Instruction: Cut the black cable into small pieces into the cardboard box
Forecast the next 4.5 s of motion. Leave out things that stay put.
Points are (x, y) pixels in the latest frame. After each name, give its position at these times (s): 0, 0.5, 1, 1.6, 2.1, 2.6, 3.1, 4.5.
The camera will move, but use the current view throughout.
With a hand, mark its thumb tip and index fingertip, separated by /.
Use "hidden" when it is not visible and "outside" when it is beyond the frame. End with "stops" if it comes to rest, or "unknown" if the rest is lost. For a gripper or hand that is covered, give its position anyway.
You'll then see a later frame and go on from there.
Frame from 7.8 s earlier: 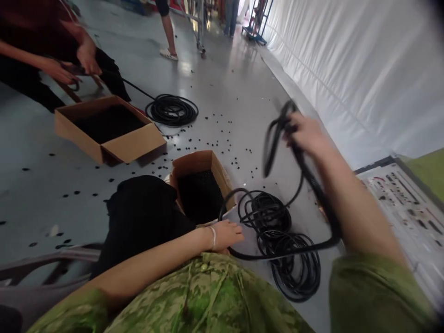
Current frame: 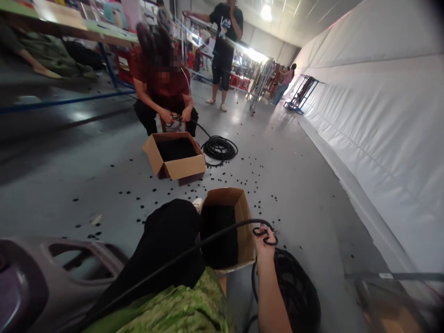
long black cable: (222, 232) (211, 238) (220, 216) (228, 211) (225, 236) (222, 238) (221, 244) (222, 239)
black scissors: (264, 235) (255, 228) (192, 255) (221, 253) (232, 264) (229, 269) (223, 269) (221, 268)
right hand: (267, 224)/(267, 228) (250, 219)/(255, 223) (173, 257)/(188, 243) (208, 255)/(213, 244) (226, 257)/(227, 249) (222, 261)/(222, 258) (216, 264)/(216, 264) (215, 262)/(216, 261)

